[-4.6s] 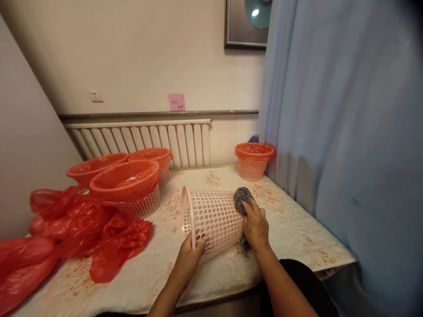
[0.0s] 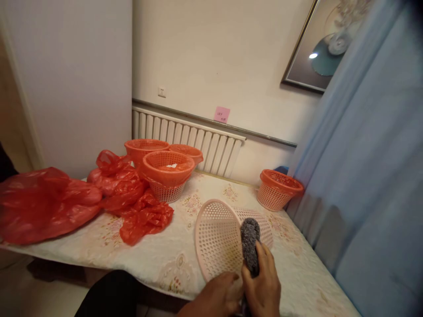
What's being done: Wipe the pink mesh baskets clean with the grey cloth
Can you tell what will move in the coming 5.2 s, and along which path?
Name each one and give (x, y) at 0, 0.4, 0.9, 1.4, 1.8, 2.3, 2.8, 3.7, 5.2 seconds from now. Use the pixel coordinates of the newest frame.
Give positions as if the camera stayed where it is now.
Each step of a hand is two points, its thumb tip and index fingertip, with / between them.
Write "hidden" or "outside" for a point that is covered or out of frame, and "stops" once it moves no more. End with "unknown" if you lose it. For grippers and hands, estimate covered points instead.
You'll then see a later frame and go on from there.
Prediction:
pink mesh basket: (230, 240) (236, 249) (228, 247) (231, 249) (229, 248) (228, 249) (225, 248) (229, 246) (228, 244)
grey cloth: (251, 243) (275, 254) (277, 255) (244, 227) (238, 232) (246, 232) (235, 232) (242, 213) (242, 218)
left hand: (238, 297)/(241, 274) (204, 226)/(202, 211) (203, 232)/(216, 220) (212, 233)/(221, 225) (209, 240)/(219, 234) (202, 243)/(217, 228) (197, 245)/(211, 229) (200, 232)/(202, 221) (206, 224)/(214, 213)
right hand: (249, 262)/(256, 242) (274, 269)/(276, 247) (271, 254)/(270, 244) (235, 228)/(226, 220) (240, 235)/(233, 226) (248, 251)/(247, 228) (237, 243)/(237, 226) (247, 224)/(246, 212) (251, 230)/(248, 216)

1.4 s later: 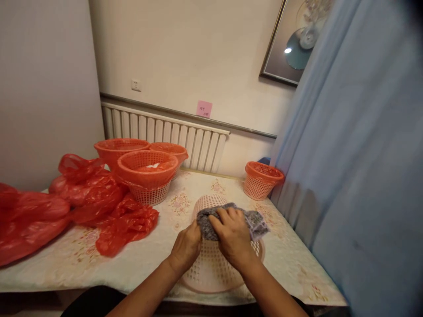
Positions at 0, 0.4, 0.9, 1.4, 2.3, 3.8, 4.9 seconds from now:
pink mesh basket: (218, 245) (215, 245) (214, 245) (211, 246) (215, 243) (214, 241) (210, 238)
grey cloth: (228, 222) (223, 228) (231, 226) (220, 228) (226, 208) (227, 213) (226, 213)
left hand: (198, 232)/(207, 223) (195, 240)/(206, 232) (189, 244)/(202, 227) (184, 246)/(196, 229) (186, 232)/(187, 221) (192, 224)/(199, 212) (189, 221)/(195, 209)
right hand: (219, 224)/(211, 218) (225, 230)/(217, 222) (233, 245)/(232, 223) (223, 239)/(222, 222) (232, 218)/(230, 207) (236, 223)/(232, 210) (234, 225)/(232, 212)

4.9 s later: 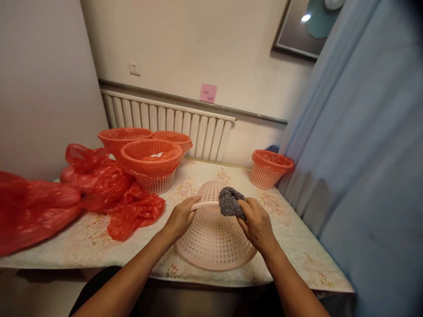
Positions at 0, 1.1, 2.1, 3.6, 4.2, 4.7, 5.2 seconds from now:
pink mesh basket: (215, 227) (218, 232) (214, 226) (210, 226) (205, 223) (210, 224) (207, 223)
grey cloth: (231, 203) (238, 201) (248, 206) (236, 209) (247, 220) (245, 214) (249, 243)
left hand: (194, 210)/(200, 198) (193, 208)/(200, 199) (184, 208)/(189, 203) (180, 211)/(186, 205) (175, 216)/(177, 213) (179, 214)/(183, 211) (171, 220)/(167, 212)
right hand: (241, 214)/(238, 202) (247, 215)/(244, 202) (250, 220)/(250, 207) (241, 223)/(239, 210) (246, 232)/(246, 222) (247, 229)/(246, 216) (242, 246)/(245, 243)

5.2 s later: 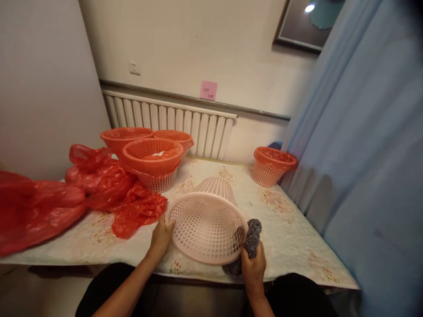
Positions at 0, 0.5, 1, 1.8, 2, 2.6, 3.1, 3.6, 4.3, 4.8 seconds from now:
pink mesh basket: (208, 221) (213, 215) (214, 215) (239, 212) (238, 213) (234, 210) (237, 210) (234, 211) (230, 210) (232, 213)
grey cloth: (251, 240) (261, 223) (260, 214) (237, 209) (244, 204) (259, 197) (229, 205) (231, 205) (263, 204) (235, 198)
left hand: (173, 218)/(169, 210) (225, 272)/(235, 248) (225, 252)/(236, 235) (227, 230)/(227, 219) (225, 226)/(226, 218) (223, 230)/(223, 229) (221, 226)/(222, 224) (224, 234)/(223, 230) (220, 233)/(222, 230) (220, 236)/(223, 232)
right hand: (244, 244)/(247, 241) (255, 229)/(257, 229) (259, 208)/(262, 198) (235, 228)/(228, 211) (248, 216)/(240, 202) (266, 213)/(259, 198) (226, 229)/(223, 210) (232, 224)/(223, 208) (267, 212)/(263, 198) (241, 215)/(230, 200)

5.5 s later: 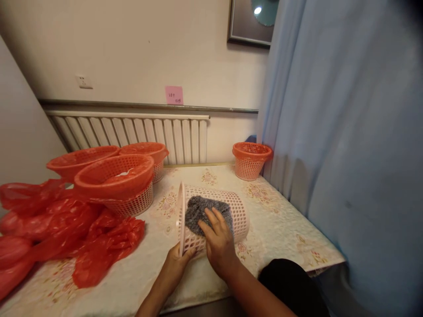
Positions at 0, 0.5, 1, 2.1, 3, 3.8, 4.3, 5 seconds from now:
pink mesh basket: (212, 218) (208, 222) (217, 223) (211, 228) (209, 226) (204, 227) (210, 223) (206, 220)
grey cloth: (206, 215) (239, 203) (205, 218) (208, 207) (199, 242) (235, 215) (209, 215) (233, 208)
left hand: (197, 246)/(199, 239) (196, 250)/(200, 243) (199, 252)/(202, 245) (195, 259)/(200, 249) (193, 258)/(199, 247) (195, 247)/(198, 243) (194, 237)/(194, 234) (200, 249)/(203, 240)
right hand: (212, 233)/(200, 221) (245, 214)/(239, 199) (209, 239)/(194, 226) (221, 221)/(208, 205) (198, 260)/(182, 247) (242, 223)/(234, 205) (217, 225)/(200, 212) (240, 211)/(231, 196)

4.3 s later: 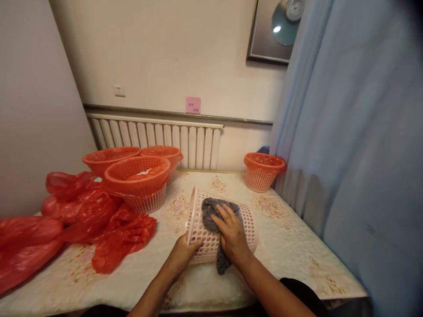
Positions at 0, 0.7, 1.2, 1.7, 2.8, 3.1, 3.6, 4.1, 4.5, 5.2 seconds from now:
grey cloth: (219, 219) (243, 217) (216, 223) (248, 218) (245, 215) (246, 215) (216, 223) (231, 221) (246, 219) (215, 226)
left hand: (204, 239)/(204, 236) (209, 252)/(212, 244) (207, 247)/(208, 242) (206, 253)/(207, 244) (208, 247)/(208, 240) (208, 253)/(211, 246) (209, 261)/(212, 254) (209, 247)/(210, 240) (207, 251)/(209, 245) (211, 254)/(212, 247)
right hand: (226, 231)/(212, 216) (250, 221)/(242, 204) (221, 236)/(208, 220) (254, 220)/(250, 204) (251, 221)/(244, 205) (251, 221)/(245, 205) (221, 240)/(206, 221) (235, 234)/(224, 218) (252, 226)/(246, 209) (214, 248)/(203, 231)

